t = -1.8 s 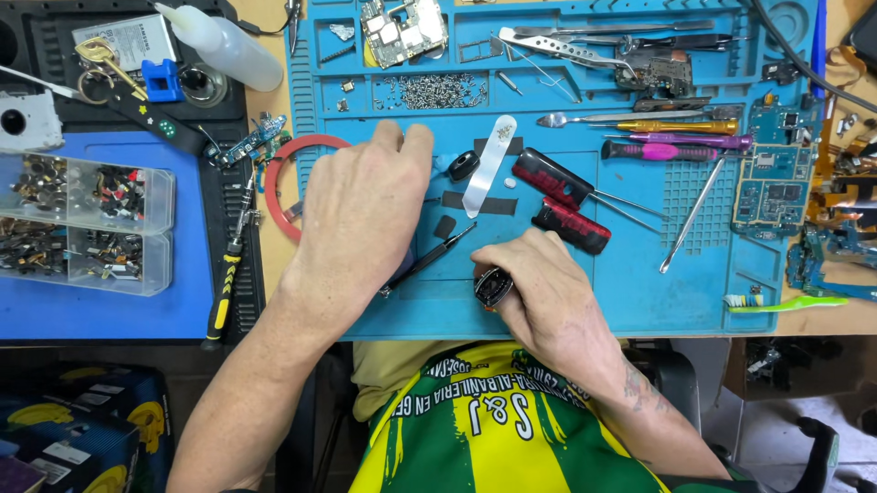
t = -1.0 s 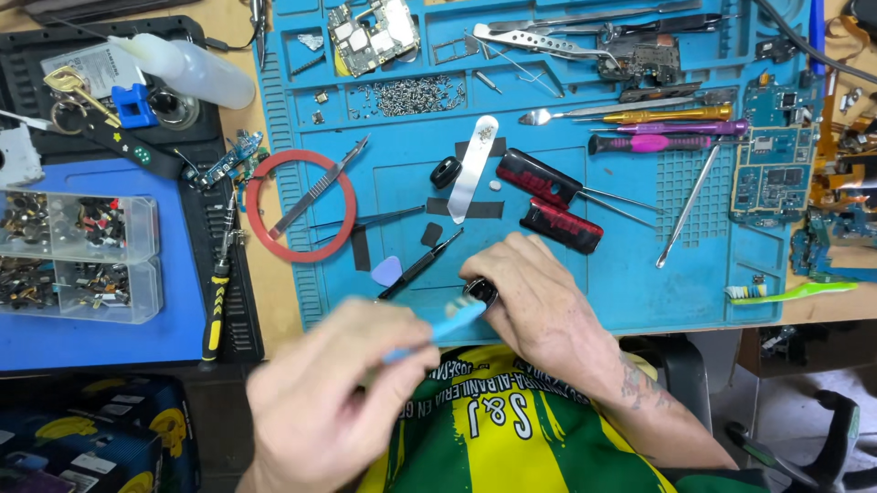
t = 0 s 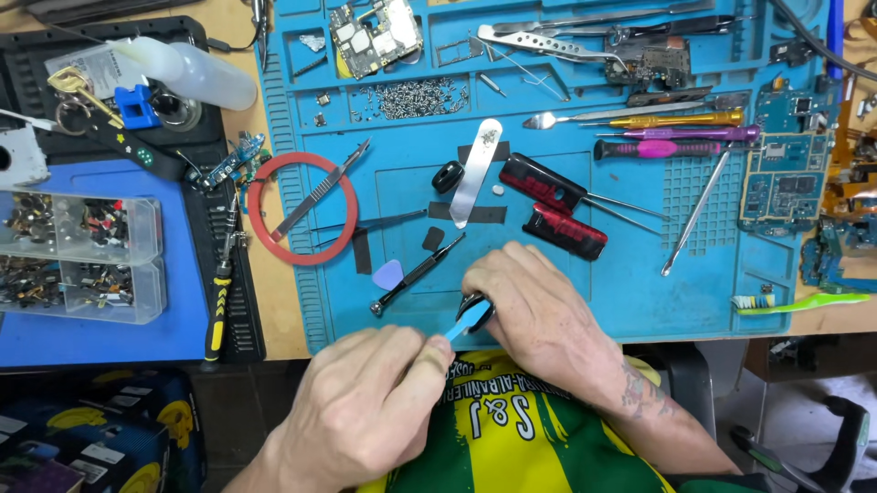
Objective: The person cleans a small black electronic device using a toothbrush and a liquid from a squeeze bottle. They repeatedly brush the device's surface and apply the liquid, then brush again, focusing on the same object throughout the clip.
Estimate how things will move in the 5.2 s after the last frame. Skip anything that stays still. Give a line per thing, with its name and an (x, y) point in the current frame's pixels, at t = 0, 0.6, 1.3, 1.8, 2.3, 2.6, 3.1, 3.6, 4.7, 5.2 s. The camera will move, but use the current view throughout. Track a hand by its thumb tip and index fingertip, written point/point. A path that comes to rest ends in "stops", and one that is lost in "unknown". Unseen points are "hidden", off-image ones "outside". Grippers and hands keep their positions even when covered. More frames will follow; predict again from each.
light blue toothbrush: (459, 329) (454, 346) hidden hidden hidden hidden hidden (468, 336) (460, 343) (446, 355)
small black electronic device: (474, 307) (471, 325) hidden hidden hidden hidden hidden (474, 314) (474, 319) (467, 324)
left hand: (440, 342)/(426, 368) (444, 363)/(420, 385) (498, 332)/(470, 369) (499, 339)/(486, 336) (497, 337)/(476, 343) (511, 318)/(495, 331) (517, 316)/(484, 348) (451, 346)/(448, 361) (450, 370)/(453, 381) (438, 375)/(437, 386)
right hand: (489, 287)/(469, 290) (476, 311)/(466, 302) (490, 292)/(497, 320) (487, 306)/(482, 315) (481, 308)/(472, 303) (481, 298)/(484, 310) (497, 290)/(503, 318) (476, 294)/(470, 291) (494, 285)/(465, 288) (485, 302)/(463, 294)

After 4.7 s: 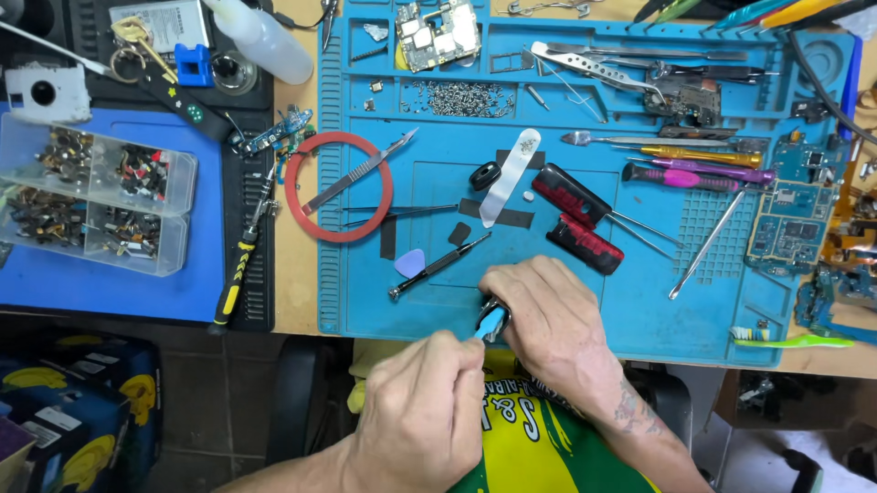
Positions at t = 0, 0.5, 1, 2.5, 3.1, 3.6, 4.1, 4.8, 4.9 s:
light blue toothbrush: (482, 333) (466, 343) (469, 339) hidden hidden (517, 304) (470, 337) (448, 364) (443, 350)
left hand: (471, 357)/(470, 369) (456, 362)/(454, 373) (431, 358)/(448, 391) (549, 360)/(501, 369) (470, 311)/(475, 334) (522, 330)/(470, 341) (497, 372)/(479, 357) (507, 374)/(455, 355) (482, 329)/(475, 326)
right hand: (517, 284)/(488, 283) (509, 298)/(485, 289) (498, 302)/(480, 292) (511, 290)/(499, 287) (514, 292)/(509, 313) (501, 285)/(502, 300) (518, 294)/(480, 282) (521, 292)/(480, 280) (496, 291)/(482, 283)

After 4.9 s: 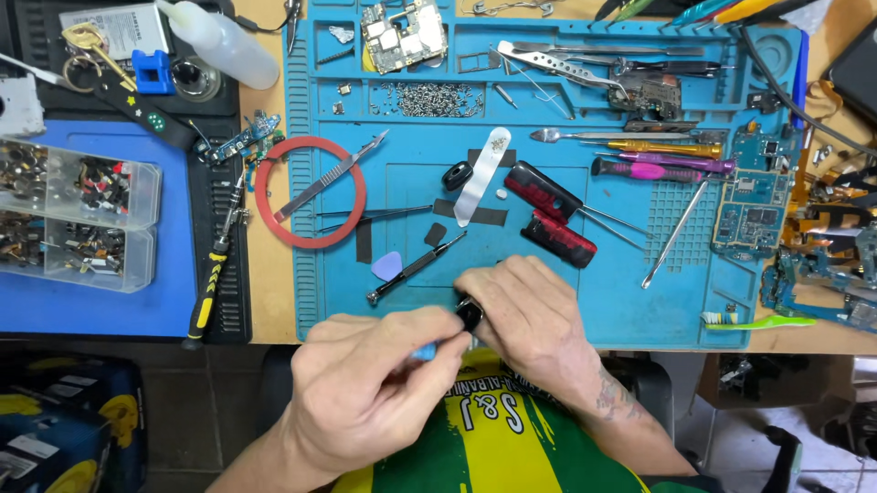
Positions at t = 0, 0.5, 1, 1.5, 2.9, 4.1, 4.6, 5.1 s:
light blue toothbrush: (425, 353) (432, 338) (477, 291) (483, 276) (481, 271) (483, 294) (411, 349) (423, 398)
left hand: (463, 330)/(456, 328) (461, 360)/(441, 338) (507, 307)/(485, 297) (494, 288)/(490, 293) (492, 285)/(475, 301) (489, 299)/(484, 305) (436, 355)/(425, 344) (444, 423)/(422, 386)
right hand: (476, 291)/(463, 284) (473, 290)/(469, 283) (468, 295)/(471, 286) (475, 296)/(483, 299) (475, 296)/(487, 308) (481, 294)/(486, 310) (466, 302)/(463, 287) (487, 296)/(469, 288)

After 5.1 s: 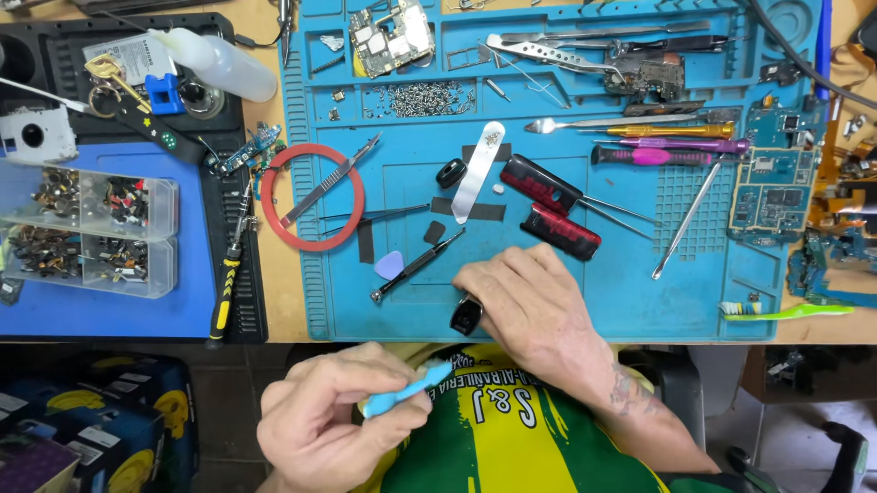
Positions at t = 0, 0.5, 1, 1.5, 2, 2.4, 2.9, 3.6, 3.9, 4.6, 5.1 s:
light blue toothbrush: (406, 390) (448, 336) (447, 339) (451, 337) (449, 334) (449, 345) (435, 352) (432, 357) (440, 352) (422, 351) (448, 351)
left hand: (426, 415)/(407, 379) (467, 354)/(433, 354) (436, 365)/(431, 356) (450, 349)/(430, 380) (445, 345)/(425, 376) (446, 365)/(429, 383) (425, 371)/(402, 415) (420, 376)/(403, 411) (432, 366)/(425, 393) (413, 354)/(406, 386) (441, 372)/(428, 416)
right hand: (476, 288)/(461, 281) (464, 294)/(463, 280) (467, 292)/(464, 286) (466, 294)/(464, 284) (466, 288)/(463, 282) (463, 288)/(460, 285) (458, 299)/(454, 279) (456, 299)/(452, 288) (465, 302)/(452, 289) (470, 289)/(449, 289) (455, 301)/(448, 290)

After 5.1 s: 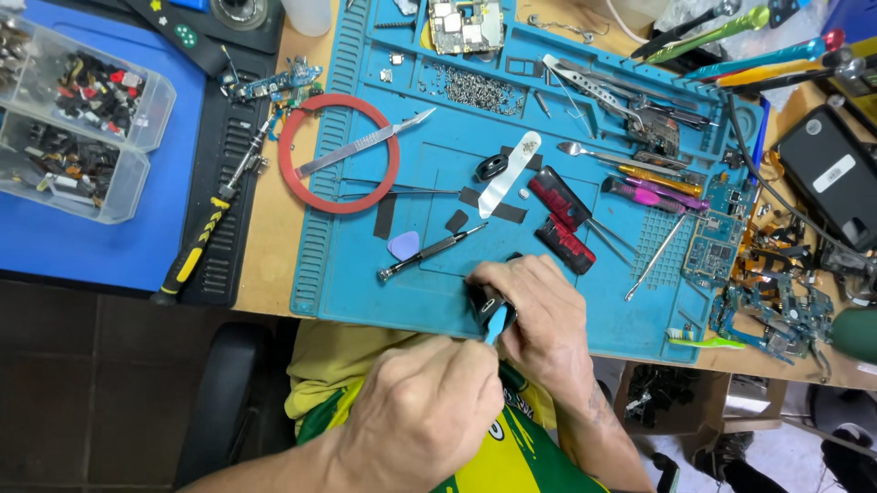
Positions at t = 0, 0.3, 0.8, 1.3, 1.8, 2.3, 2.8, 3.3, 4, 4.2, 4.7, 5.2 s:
light blue toothbrush: (491, 334) (482, 332) (482, 362) (485, 332) (470, 360) (496, 326) (500, 305) (513, 288) (516, 316) (514, 314) (517, 285) (518, 215)
small black electronic device: (491, 308) (485, 303) (487, 308) (486, 304) (489, 305) (489, 297) (472, 311) (480, 312) (487, 312) (484, 310) (482, 304) (494, 313)
left hand: (479, 355)/(464, 397) (462, 355)/(449, 386) (472, 388)/(458, 399) (480, 346)/(468, 364) (473, 371)/(462, 379) (469, 301)/(479, 330) (473, 269)/(502, 293) (497, 256)/(526, 292) (498, 269)/(533, 310) (492, 266)/(528, 310) (496, 249)/(527, 286) (502, 189)/(520, 203)
right hand: (492, 288)/(475, 279) (487, 286)/(469, 277) (495, 289)/(474, 278) (525, 286)/(481, 269) (527, 282)/(489, 268) (480, 293)/(472, 269) (508, 304)/(489, 297) (513, 300)/(500, 293) (510, 301)/(479, 274) (512, 304)/(482, 282) (514, 304)/(512, 304) (524, 283)/(473, 280)

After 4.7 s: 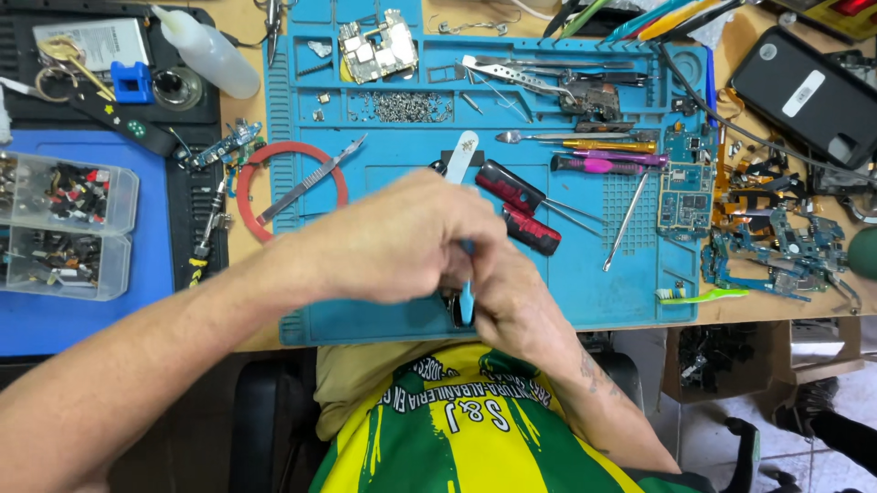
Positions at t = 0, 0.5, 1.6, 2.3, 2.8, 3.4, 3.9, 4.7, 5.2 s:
light blue toothbrush: (467, 288) (439, 225) (464, 292) (452, 309) (461, 296) (471, 316) (466, 318) (460, 320) (427, 358)
left hand: (444, 258)/(474, 287) (422, 205)/(436, 215) (455, 270)/(470, 282) (451, 283)/(448, 293) (459, 276)/(460, 281) (440, 277)/(447, 311) (513, 295)/(479, 325) (458, 329)/(438, 337) (421, 364)/(409, 366)
right hand: (491, 304)/(486, 305) (487, 283)/(434, 290) (493, 298)/(485, 310) (477, 282)/(456, 303) (491, 290)/(451, 288) (463, 283)/(436, 295) (457, 292)/(468, 313) (468, 288)/(444, 284) (463, 292)/(442, 285)

